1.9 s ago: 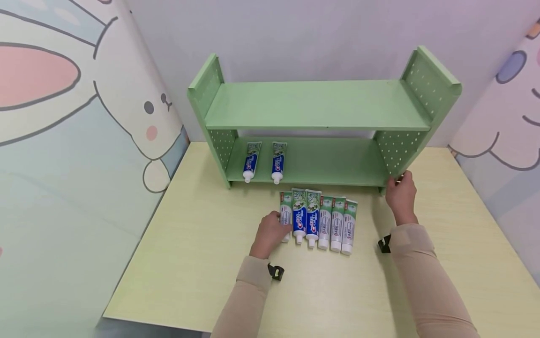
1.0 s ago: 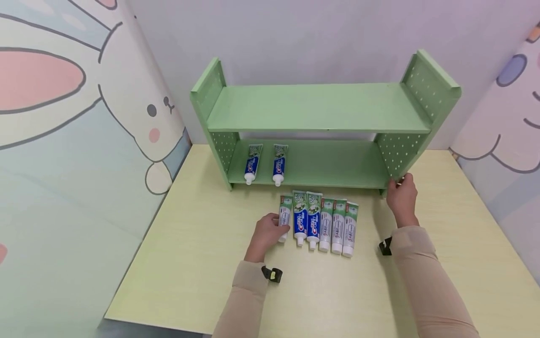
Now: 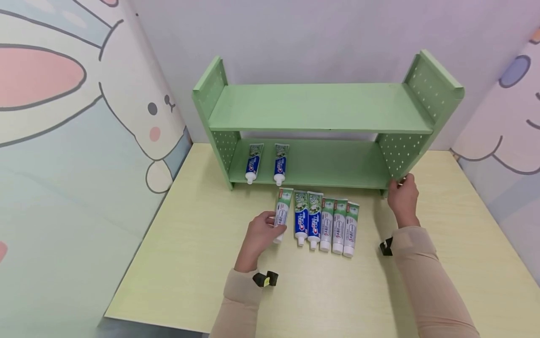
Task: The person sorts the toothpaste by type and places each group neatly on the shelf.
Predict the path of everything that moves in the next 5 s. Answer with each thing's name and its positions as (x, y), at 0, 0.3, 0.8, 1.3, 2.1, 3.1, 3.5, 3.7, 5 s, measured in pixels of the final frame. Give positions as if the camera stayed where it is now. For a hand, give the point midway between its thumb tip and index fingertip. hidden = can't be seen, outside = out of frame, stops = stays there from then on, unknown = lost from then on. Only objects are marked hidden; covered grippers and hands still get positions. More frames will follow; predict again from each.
white and green toothpaste tube: (282, 214) (281, 213) (279, 214) (271, 202) (262, 173) (248, 138) (246, 130) (244, 124) (246, 111)
left hand: (281, 222) (279, 221) (277, 221) (269, 213) (259, 183) (247, 144) (244, 133) (242, 127) (243, 113)

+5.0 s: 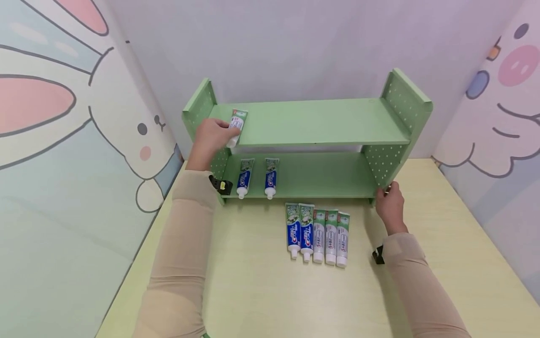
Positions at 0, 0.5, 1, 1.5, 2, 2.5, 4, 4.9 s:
left hand: (233, 129) (231, 126) (233, 130) (233, 131) (230, 123) (225, 123) (259, 177) (272, 206)

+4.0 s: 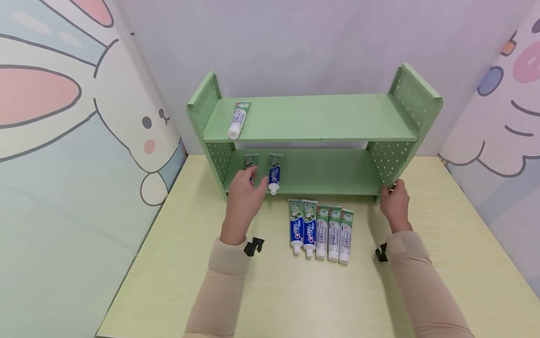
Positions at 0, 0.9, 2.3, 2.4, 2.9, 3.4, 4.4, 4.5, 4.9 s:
left hand: (262, 173) (274, 202) (290, 228) (290, 229) (295, 234) (298, 236) (294, 233) stops

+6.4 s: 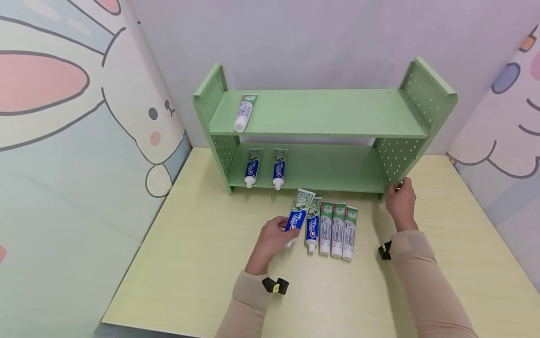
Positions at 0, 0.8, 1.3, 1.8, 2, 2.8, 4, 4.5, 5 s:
blue Crest toothpaste tube: (298, 217) (304, 205) (307, 193) (310, 184) (310, 181) (312, 170) stops
left hand: (295, 227) (302, 214) (307, 200) (309, 191) (309, 187) (312, 175) (315, 175) (317, 176) (318, 179)

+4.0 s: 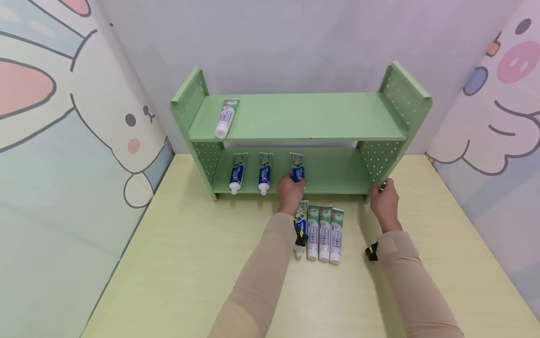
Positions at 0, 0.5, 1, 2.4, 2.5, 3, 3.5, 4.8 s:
left hand: (301, 178) (302, 179) (303, 182) (296, 181) (296, 182) (295, 193) (297, 206) (301, 239)

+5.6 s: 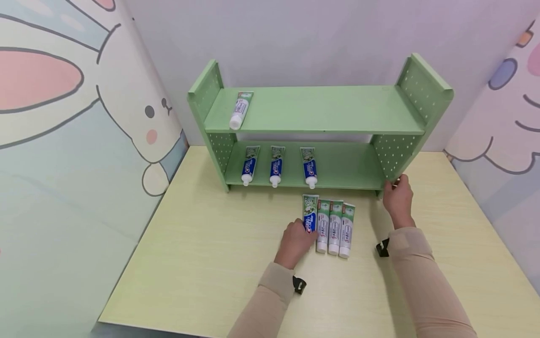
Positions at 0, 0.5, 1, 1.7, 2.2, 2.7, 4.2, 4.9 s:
blue Crest toothpaste tube: (310, 222) (309, 221) (308, 218) (310, 215) (321, 217) (328, 211) (340, 182) (342, 177)
left hand: (312, 233) (311, 232) (309, 228) (312, 223) (323, 225) (332, 218) (343, 189) (346, 185)

